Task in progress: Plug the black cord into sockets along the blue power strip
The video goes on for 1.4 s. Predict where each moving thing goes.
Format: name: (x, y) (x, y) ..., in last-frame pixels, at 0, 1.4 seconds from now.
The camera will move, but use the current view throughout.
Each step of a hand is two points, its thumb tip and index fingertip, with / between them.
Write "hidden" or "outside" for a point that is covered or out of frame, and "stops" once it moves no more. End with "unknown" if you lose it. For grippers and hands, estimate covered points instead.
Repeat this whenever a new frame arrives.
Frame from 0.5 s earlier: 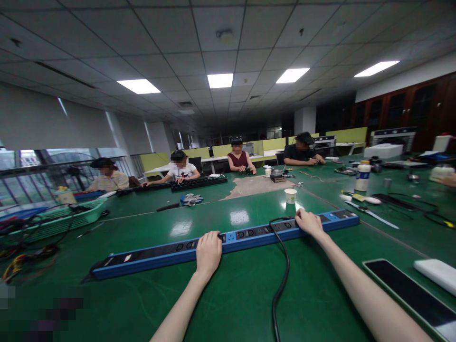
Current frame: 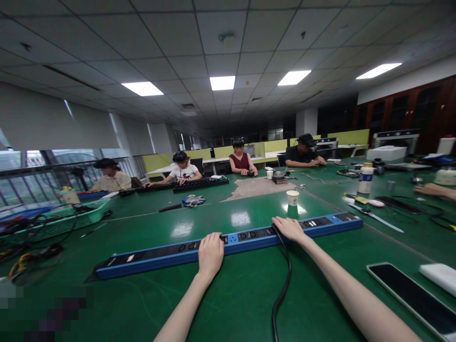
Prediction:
black power cord with plug: (289, 264) (322, 267)
right hand: (274, 221)/(274, 225) (301, 214)/(303, 215)

